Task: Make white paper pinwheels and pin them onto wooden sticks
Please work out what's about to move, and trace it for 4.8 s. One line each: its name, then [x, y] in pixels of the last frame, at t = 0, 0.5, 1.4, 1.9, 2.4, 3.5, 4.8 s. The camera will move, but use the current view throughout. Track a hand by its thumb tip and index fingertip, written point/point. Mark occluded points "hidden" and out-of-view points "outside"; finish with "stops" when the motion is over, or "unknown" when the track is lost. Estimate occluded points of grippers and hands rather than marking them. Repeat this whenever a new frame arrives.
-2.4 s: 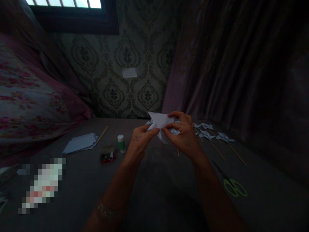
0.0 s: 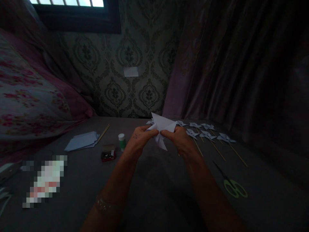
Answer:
right hand: [161, 131]/[159, 129] [163, 126]/[163, 125] [159, 127]/[159, 127] [157, 127]/[157, 129] [175, 132]/[172, 128] [165, 133]/[163, 134] [165, 132]/[164, 132]

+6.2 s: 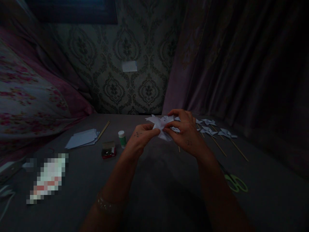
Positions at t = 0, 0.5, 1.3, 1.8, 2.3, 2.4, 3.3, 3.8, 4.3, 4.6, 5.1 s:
white paper pinwheel: [161, 126] [161, 126] [162, 124] [156, 127] [106, 145] [82, 148] [82, 152] [83, 153] [85, 153] [84, 153] [85, 150]
left hand: [161, 131]/[161, 133] [161, 132]/[162, 133] [162, 131]/[163, 134] [153, 131]/[153, 131] [104, 149]/[102, 146] [85, 151]/[80, 147] [84, 154]/[77, 153] [84, 154]/[78, 155] [84, 154]/[78, 154] [85, 153]/[79, 154] [86, 152]/[82, 153]
right hand: [165, 128]/[164, 130] [165, 129]/[164, 130] [164, 129]/[164, 131] [167, 118]/[163, 119] [142, 152]/[143, 148] [150, 159]/[151, 156] [107, 154]/[107, 155] [103, 158]/[105, 154] [106, 157]/[107, 154] stops

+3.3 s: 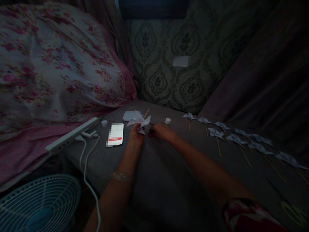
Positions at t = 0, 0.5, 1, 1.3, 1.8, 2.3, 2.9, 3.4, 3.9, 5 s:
white paper pinwheel: [141, 122] [141, 123] [142, 124] [141, 124] [143, 122] [176, 123] [188, 125] [185, 125] [187, 126] [190, 128]
small metal pin: hidden hidden hidden hidden [153, 131] [187, 128] [190, 130] [188, 130] [189, 131] [192, 132]
left hand: [142, 124]/[139, 122] [141, 124]/[138, 123] [142, 125]/[138, 123] [142, 124]/[138, 123] [143, 124]/[141, 123] [177, 126]/[176, 127] [189, 130]/[188, 131] [187, 130]/[187, 129] [189, 131]/[189, 129] [193, 133]/[193, 130]
right hand: [154, 131]/[152, 132] [150, 133]/[150, 131] [152, 134]/[151, 132] [152, 133]/[151, 132] [156, 132]/[155, 133] [189, 128]/[188, 128] [193, 129]/[191, 129] [190, 131]/[188, 130] [191, 132]/[189, 131] [193, 133]/[192, 134]

